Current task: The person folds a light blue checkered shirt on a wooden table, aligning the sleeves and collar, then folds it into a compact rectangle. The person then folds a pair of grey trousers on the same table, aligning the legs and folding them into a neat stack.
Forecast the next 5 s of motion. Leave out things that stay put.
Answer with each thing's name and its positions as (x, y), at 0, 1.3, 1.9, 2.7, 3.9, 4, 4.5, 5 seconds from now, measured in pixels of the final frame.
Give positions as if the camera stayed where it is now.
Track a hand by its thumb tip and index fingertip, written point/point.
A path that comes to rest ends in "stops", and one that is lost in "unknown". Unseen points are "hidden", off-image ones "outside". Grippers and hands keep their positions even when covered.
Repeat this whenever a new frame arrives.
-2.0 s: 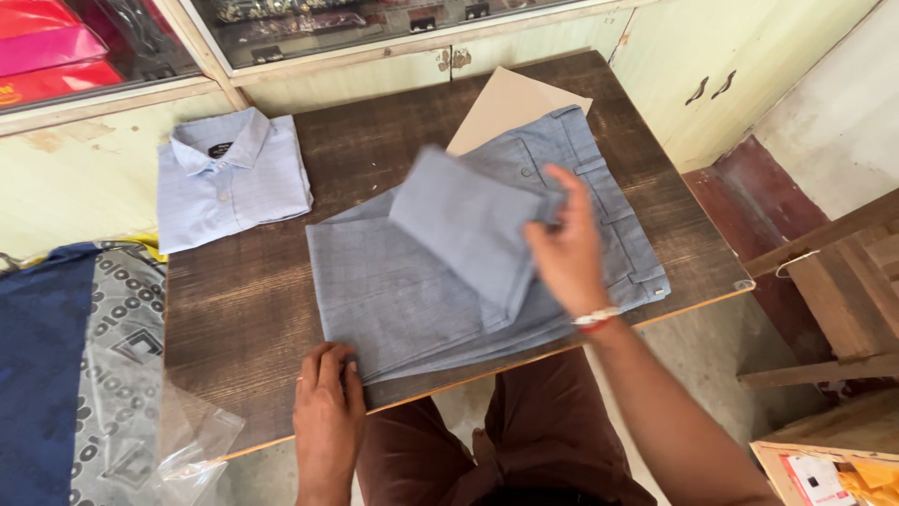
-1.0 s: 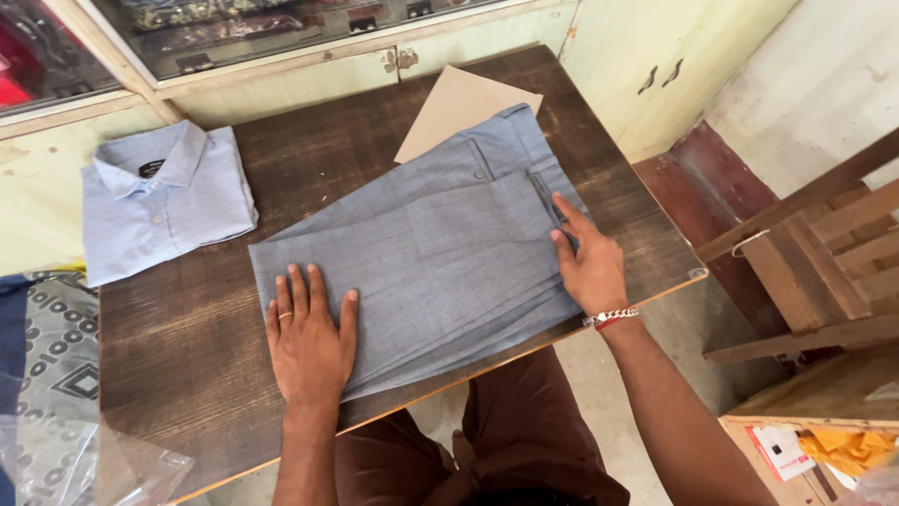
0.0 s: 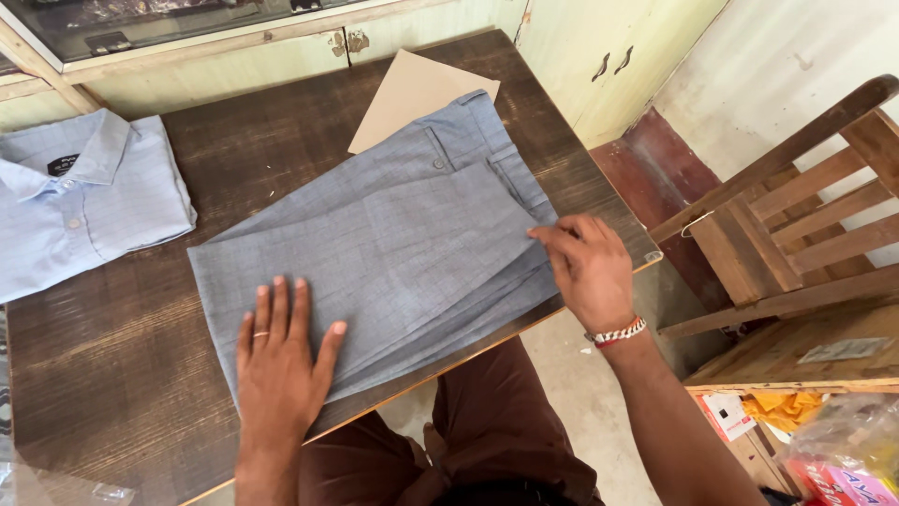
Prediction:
left hand: (347, 323)/(303, 280) (352, 334)/(301, 285) (351, 334)/(300, 284) (351, 333)/(300, 284) (347, 337)/(308, 291) (333, 338)/(309, 297) (327, 346)/(295, 295) (334, 338)/(296, 292)
right hand: (548, 249)/(535, 237) (440, 267)/(440, 222) (501, 232)/(506, 200) (490, 190)/(493, 187) (566, 239)/(565, 205) (494, 263)/(487, 231) (327, 342)/(312, 294) (406, 321)/(402, 266)

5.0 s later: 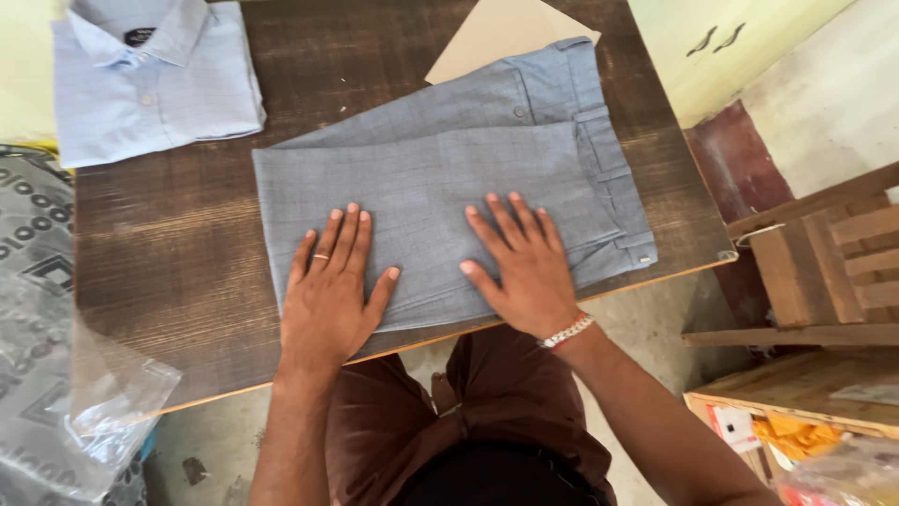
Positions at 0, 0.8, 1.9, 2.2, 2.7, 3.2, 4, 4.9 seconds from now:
grey trousers: (457, 197) (479, 208) (451, 209) (451, 209) (454, 209) (459, 214) (447, 210) (522, 197)
left hand: (392, 269)/(361, 213) (383, 230)/(349, 184) (361, 207)/(300, 164) (362, 208)/(298, 164) (299, 265)/(258, 237) (291, 276)/(260, 292) (257, 236)/(257, 218) (608, 185)/(591, 140)
right hand: (465, 266)/(472, 210) (419, 240)/(405, 194) (465, 107)/(470, 65) (478, 95)/(488, 55) (495, 139)/(491, 113) (443, 221)/(438, 177) (430, 196)/(427, 153) (597, 136)/(559, 153)

